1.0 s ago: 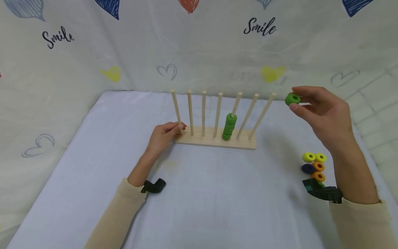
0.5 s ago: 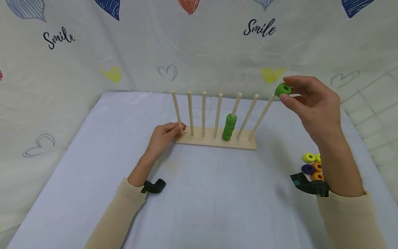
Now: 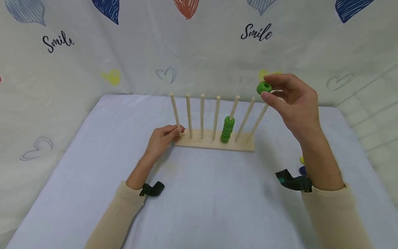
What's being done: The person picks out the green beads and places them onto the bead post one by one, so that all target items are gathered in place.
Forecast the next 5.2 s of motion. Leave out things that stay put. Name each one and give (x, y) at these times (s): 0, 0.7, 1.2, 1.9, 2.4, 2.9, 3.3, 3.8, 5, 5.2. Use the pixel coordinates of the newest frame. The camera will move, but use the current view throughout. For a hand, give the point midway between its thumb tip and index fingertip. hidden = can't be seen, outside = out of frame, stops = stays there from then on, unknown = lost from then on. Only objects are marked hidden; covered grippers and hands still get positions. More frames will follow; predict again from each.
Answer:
green wooden bead: (264, 88) (244, 91) (235, 103) (230, 116) stops
right hand: (270, 86) (250, 90) (245, 94) (263, 99) (291, 109) (305, 128) (315, 153) (321, 174) (318, 184) (319, 188)

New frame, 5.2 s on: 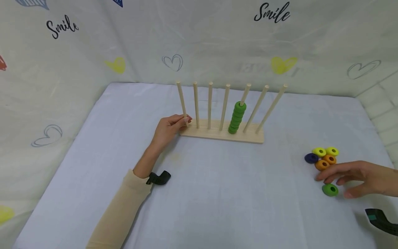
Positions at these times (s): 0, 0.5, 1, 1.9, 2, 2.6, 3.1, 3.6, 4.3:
green wooden bead: (330, 190) (331, 190) (328, 187) (316, 139) (316, 134) (308, 114) (302, 97) (296, 80) (271, 76)
right hand: (336, 184) (333, 190) (330, 187) (322, 140) (322, 135) (313, 116) (307, 99) (304, 81) (280, 76)

